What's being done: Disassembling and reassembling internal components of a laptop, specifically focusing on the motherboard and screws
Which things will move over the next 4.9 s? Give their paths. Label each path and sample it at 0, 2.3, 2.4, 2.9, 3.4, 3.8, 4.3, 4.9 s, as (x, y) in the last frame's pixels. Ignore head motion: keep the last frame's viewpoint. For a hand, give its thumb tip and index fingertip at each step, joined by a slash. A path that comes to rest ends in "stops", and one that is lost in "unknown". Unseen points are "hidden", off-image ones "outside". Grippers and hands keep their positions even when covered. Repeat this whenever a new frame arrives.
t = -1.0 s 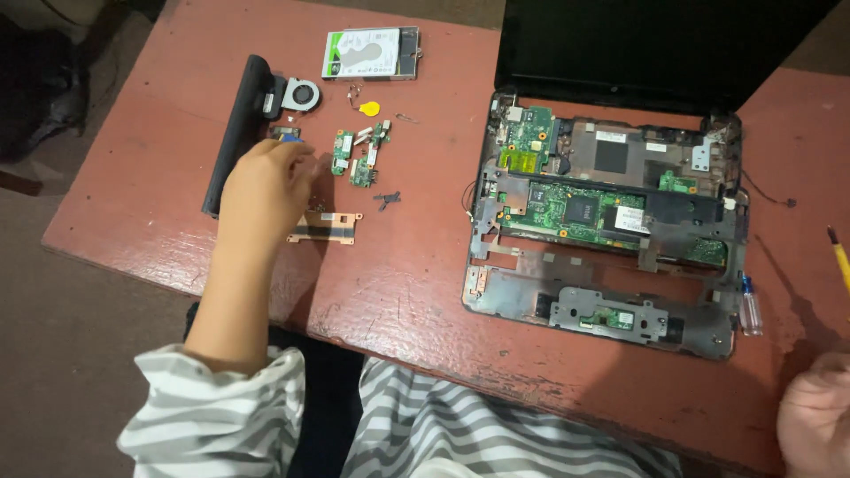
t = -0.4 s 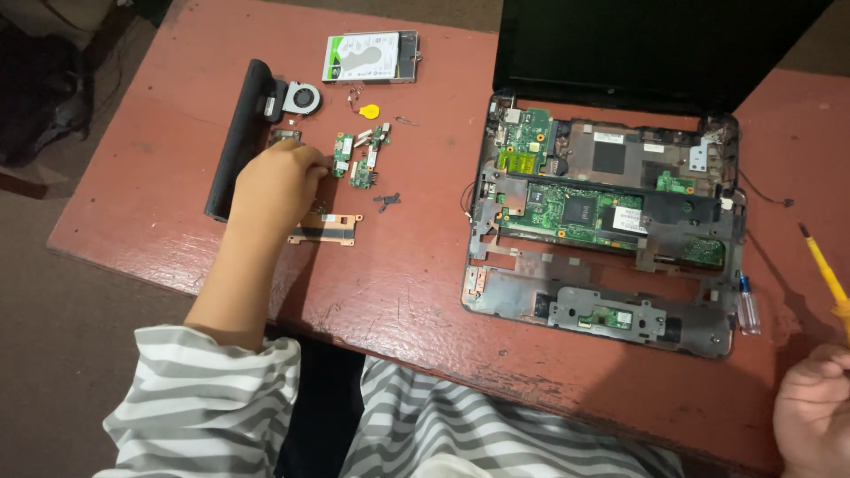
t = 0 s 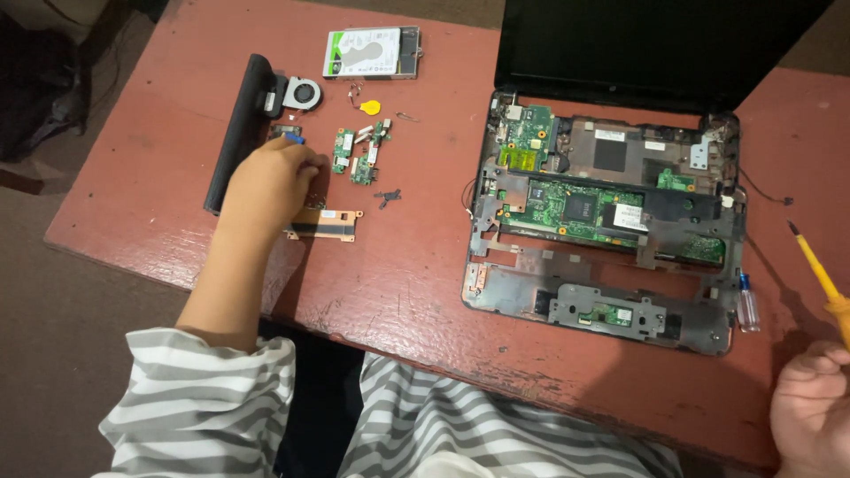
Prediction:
yellow screwdriver with red cap: (839, 308) (719, 437) (719, 436) (723, 427) (833, 379) (801, 372) (785, 359) (754, 348)
left hand: (305, 169)/(316, 166) (550, 351)/(559, 342) (551, 352)/(561, 345) (561, 359)/(571, 364) (608, 349)/(616, 301) (604, 336)/(601, 293) (601, 334)/(599, 300) (601, 333)/(597, 299)
right hand: outside outside/(763, 435) (830, 461)/(781, 444) outside/(840, 461) outside/(848, 420) (824, 380)/outside (799, 370)/outside (780, 367)/(788, 345)

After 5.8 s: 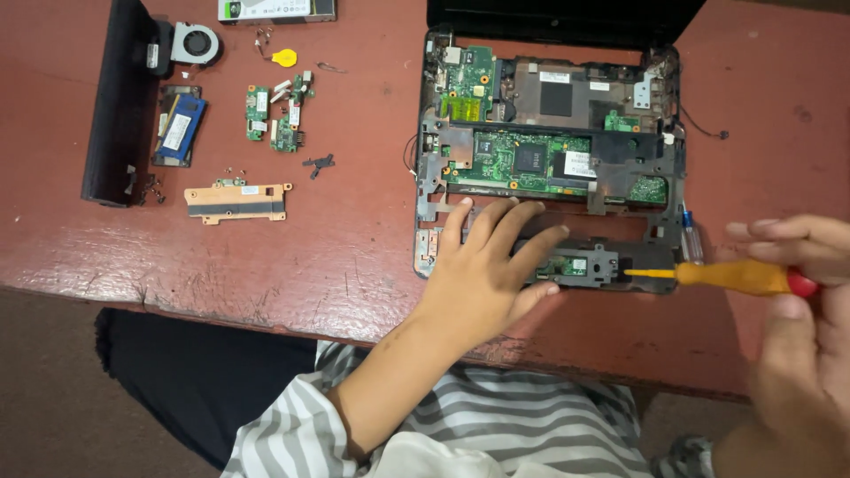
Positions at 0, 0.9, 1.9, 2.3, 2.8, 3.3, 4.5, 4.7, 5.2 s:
left hand: (561, 284)/(557, 232) (559, 289)/(552, 224) (561, 289)/(551, 217) (552, 290)/(551, 218) (556, 288)/(550, 219) (560, 289)/(550, 221) (545, 291)/(549, 222) stops
right hand: (786, 288)/(762, 251) (768, 283)/(751, 245) (792, 275)/(784, 221) (729, 266)/(750, 261) (788, 289)/(765, 236) (730, 270)/(742, 264) (802, 302)/(763, 243) (735, 295)/(747, 276) (751, 279)/(751, 255)

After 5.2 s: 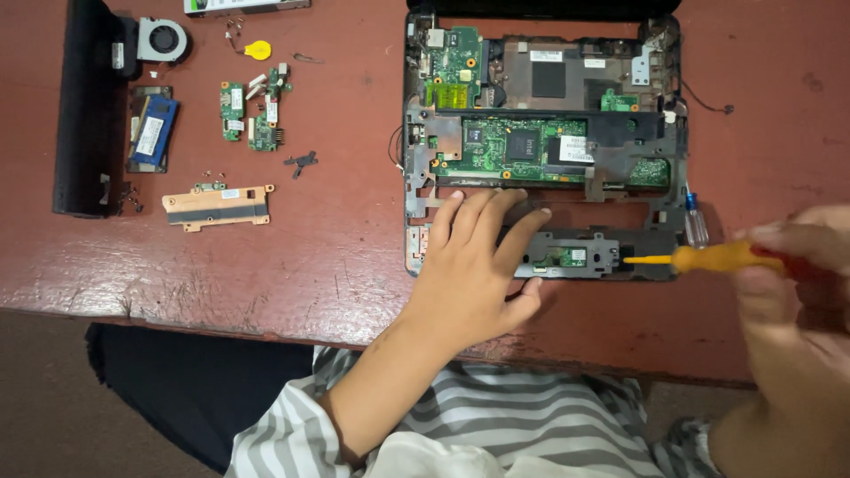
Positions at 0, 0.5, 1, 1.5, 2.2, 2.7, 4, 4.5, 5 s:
right hand: (758, 266)/(757, 239) (735, 276)/(774, 253) (796, 255)/(779, 231) (773, 269)/(766, 250) (816, 250)/(775, 238) (763, 260)/(758, 243) (736, 263)/(745, 265) (813, 283)/(762, 228) (754, 242)/(756, 242)

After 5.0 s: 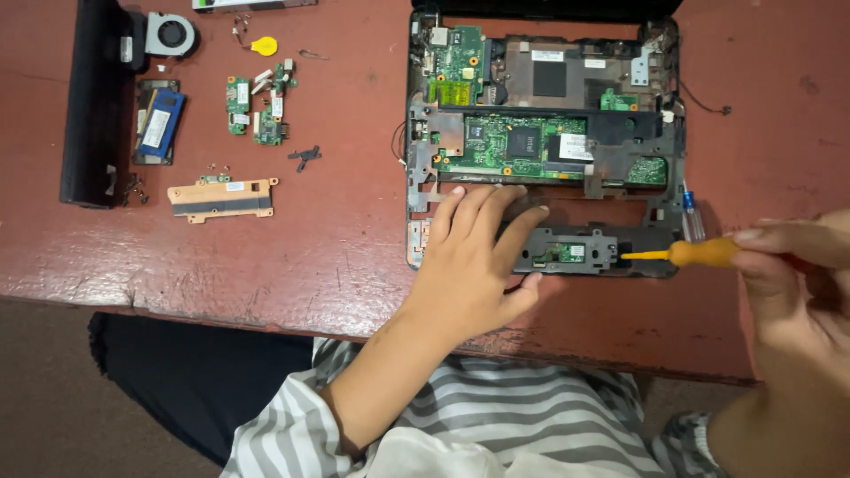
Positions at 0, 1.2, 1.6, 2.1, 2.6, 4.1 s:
yellow screwdriver with red cap: (707, 252) (702, 257) (741, 254) (758, 233) (737, 222) (716, 220)
black laptop palm rest frame: (545, 191) (545, 191) (545, 191) (552, 197) (554, 200) (619, 223)
left hand: (540, 278)/(540, 209) (539, 277)/(541, 207) (540, 278)/(543, 209) (539, 286)/(549, 224) (538, 289)/(547, 228) (554, 298)/(550, 273)
right hand: (747, 239)/(749, 240) (709, 257)/(749, 242) (801, 278)/(817, 248) (746, 266)/(776, 274) (709, 258)/(732, 243) (735, 269)/(722, 258)

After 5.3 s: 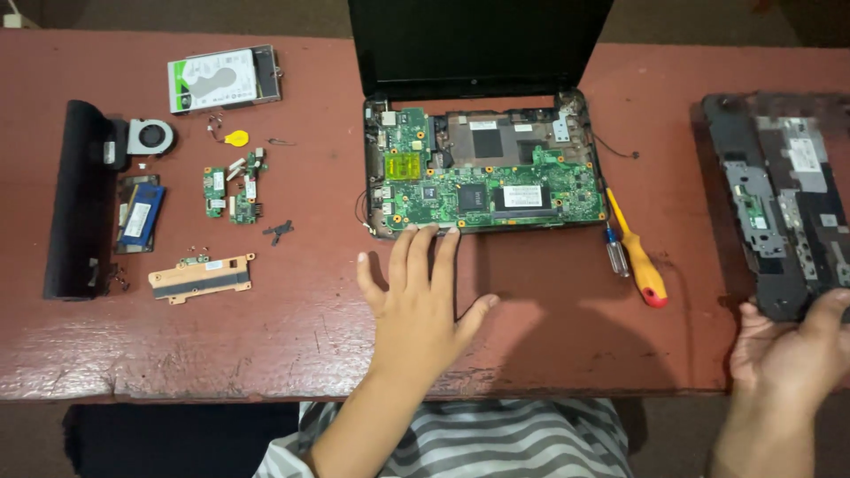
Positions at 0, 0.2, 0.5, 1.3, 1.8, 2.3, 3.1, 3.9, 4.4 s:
black laptop palm rest frame: (790, 206) (778, 207) (783, 208) (644, 168) stops
green laptop motherboard: (467, 194) (467, 194) (467, 194) (467, 194) (467, 194) (455, 266) (456, 261) (470, 294) (469, 304)
open black laptop: (478, 113) (478, 113) (474, 109) (472, 160) (465, 163) stops
thin black wires: (359, 210) (359, 210) (359, 210) (359, 210) (330, 266) (328, 275) (342, 253) (341, 242) (322, 237)
left hand: (494, 297)/(449, 237) (492, 296)/(448, 237) (491, 294)/(449, 236) (457, 305)/(418, 306) (352, 264)/(332, 246) (333, 259)/(333, 255) (335, 272)/(346, 251) (315, 262)/(327, 250) (280, 259)/(296, 247)
right hand: (837, 290)/(834, 276) (843, 285)/(830, 270) (828, 312)/(816, 322) (613, 255)/(634, 233) (500, 311)/(516, 228) (500, 309)/(522, 237) (502, 308)/(534, 246) (562, 285)/(576, 309) (566, 303)/(586, 324)

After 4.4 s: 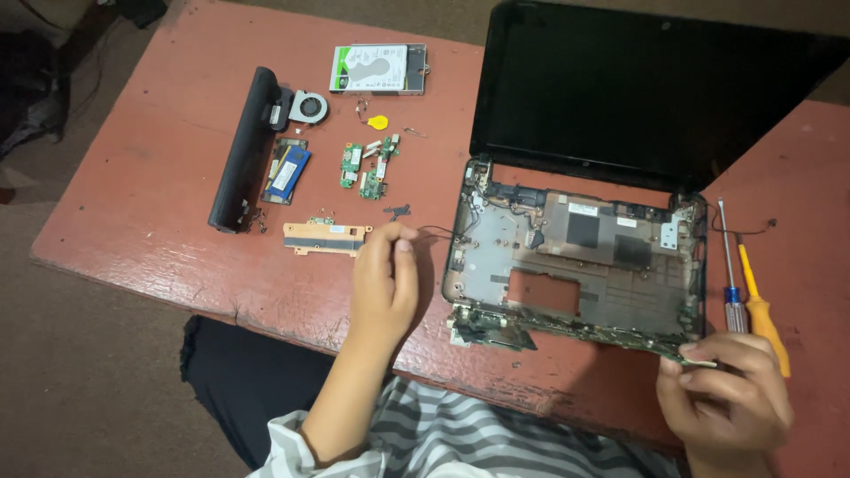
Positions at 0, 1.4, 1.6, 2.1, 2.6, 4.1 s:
green laptop motherboard: (564, 329) (548, 286) (548, 287) (556, 289) (559, 293) (558, 298)
thin black wires: (436, 231) (436, 245) (429, 239) (454, 243) hidden hidden
left hand: (401, 243)/(413, 235) (432, 253)/(439, 249) (413, 245)/(422, 242) (448, 262)/(451, 237) (473, 289)/(457, 270) (450, 303)/(473, 286)
right hand: (669, 356)/(687, 383) (629, 317)/(650, 298) (628, 317)/(653, 298) (689, 312)/(700, 309) (705, 318)/(752, 319) (700, 338)/(665, 305)

